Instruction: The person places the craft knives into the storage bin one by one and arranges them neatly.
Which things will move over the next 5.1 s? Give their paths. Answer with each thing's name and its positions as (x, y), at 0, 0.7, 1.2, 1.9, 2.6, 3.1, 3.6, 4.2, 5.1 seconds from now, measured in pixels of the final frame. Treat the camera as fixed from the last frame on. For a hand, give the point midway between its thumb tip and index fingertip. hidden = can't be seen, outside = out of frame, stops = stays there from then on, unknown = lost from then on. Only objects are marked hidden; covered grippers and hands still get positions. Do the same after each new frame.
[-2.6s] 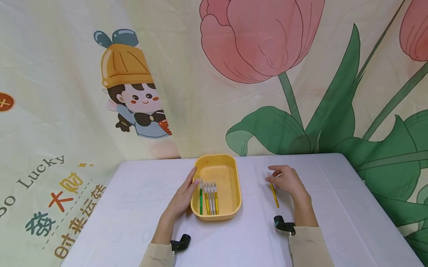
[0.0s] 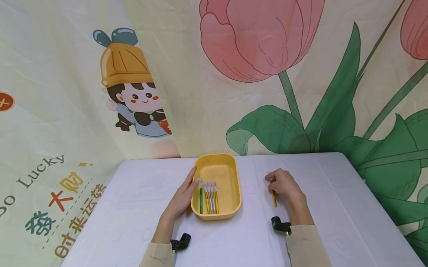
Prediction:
gold-handled craft knife: (273, 193) (273, 191) (269, 188) (261, 184) (254, 181) (250, 179) (243, 178) (237, 177) (229, 178)
right hand: (255, 182) (255, 179) (252, 175) (244, 171) (238, 168) (233, 167) (228, 166) (222, 167) (214, 169)

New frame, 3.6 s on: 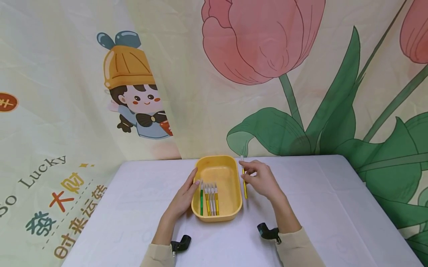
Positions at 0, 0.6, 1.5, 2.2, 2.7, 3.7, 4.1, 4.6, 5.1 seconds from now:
gold-handled craft knife: (244, 179) (238, 179) (229, 180) (225, 183) (222, 188) (220, 192) (219, 195) stops
right hand: (229, 168) (222, 169) (214, 170) (211, 174) (208, 177) (205, 182) (204, 185) (204, 188) (205, 190)

